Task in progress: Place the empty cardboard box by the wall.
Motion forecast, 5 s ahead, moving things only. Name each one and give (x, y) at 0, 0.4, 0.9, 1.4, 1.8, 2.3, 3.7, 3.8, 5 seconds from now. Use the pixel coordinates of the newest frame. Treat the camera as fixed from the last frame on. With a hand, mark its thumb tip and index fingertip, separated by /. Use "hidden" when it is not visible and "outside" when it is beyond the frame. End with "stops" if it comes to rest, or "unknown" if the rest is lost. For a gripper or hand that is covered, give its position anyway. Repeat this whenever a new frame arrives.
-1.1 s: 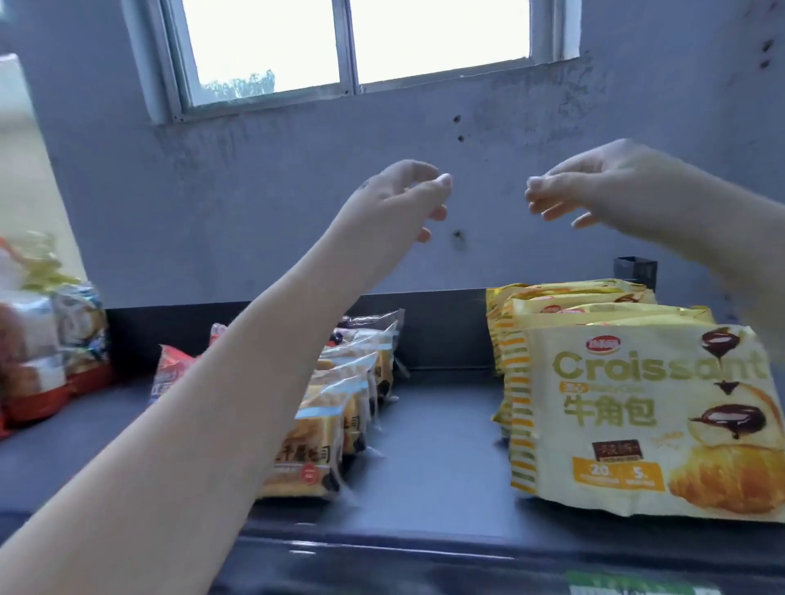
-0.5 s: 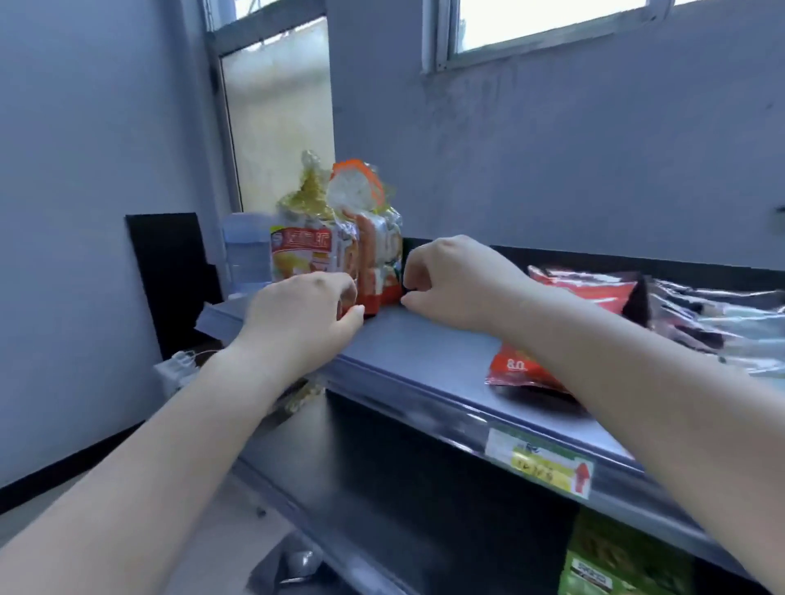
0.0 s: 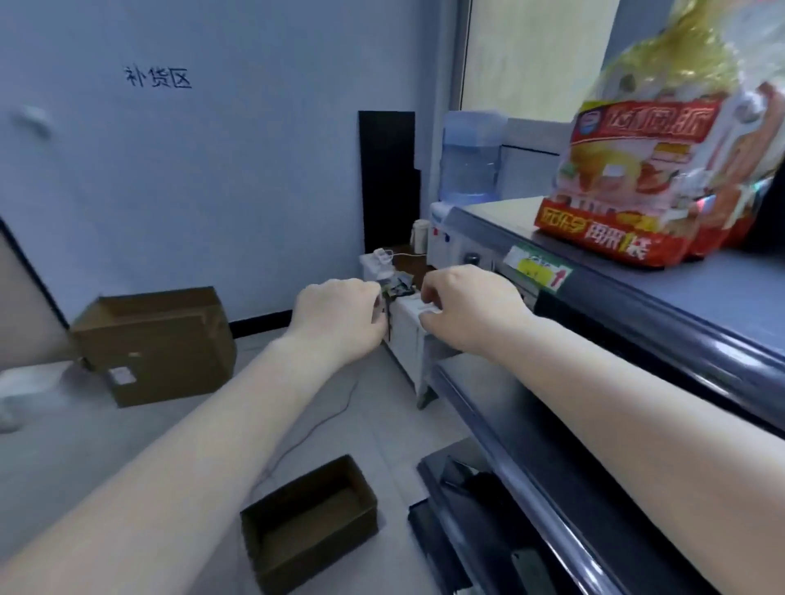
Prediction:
small empty cardboard box: (309, 523) (309, 523) (309, 523) (309, 523) (309, 523) (304, 524) (246, 301) (251, 292) (273, 250)
left hand: (387, 302)/(378, 297) (246, 356)/(241, 356) (232, 413)/(222, 403) (249, 476)/(238, 469) (255, 526)/(238, 520) (252, 539)/(227, 535) (186, 300)/(156, 295) (193, 290)/(163, 285) (239, 238)/(219, 235)
right hand: (421, 301)/(423, 291) (313, 347)/(311, 338) (298, 392)/(295, 379) (311, 451)/(311, 435) (324, 495)/(323, 471) (341, 492)/(347, 462) (277, 279)/(303, 257) (281, 271)/(307, 249) (294, 238)/(314, 228)

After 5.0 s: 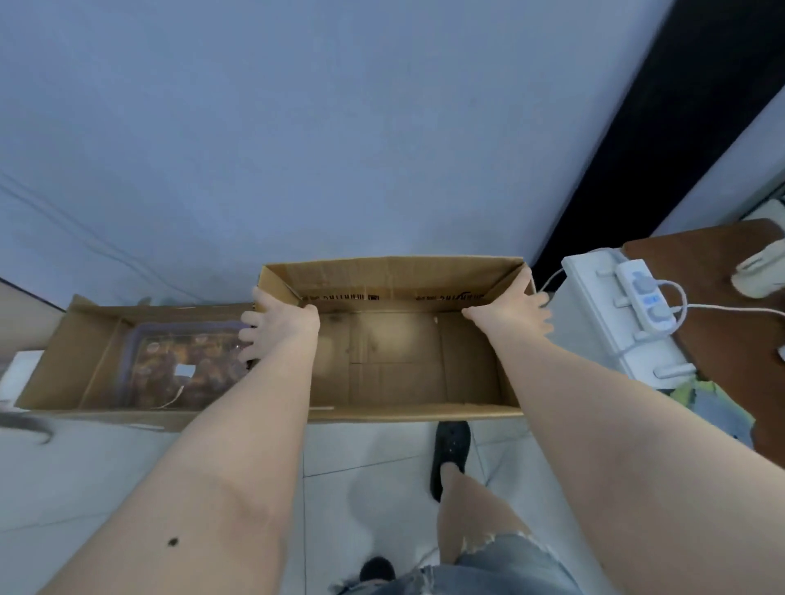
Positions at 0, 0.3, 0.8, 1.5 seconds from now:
small empty cardboard box: (400, 341) (421, 271) (409, 288) (405, 301)
left hand: (305, 307)/(250, 291) (347, 270)/(301, 260) (363, 294)/(334, 287) (368, 305)/(348, 297)
right hand: (466, 310)/(531, 267) (472, 263)/(516, 226) (447, 285)/(473, 261) (438, 297)/(451, 280)

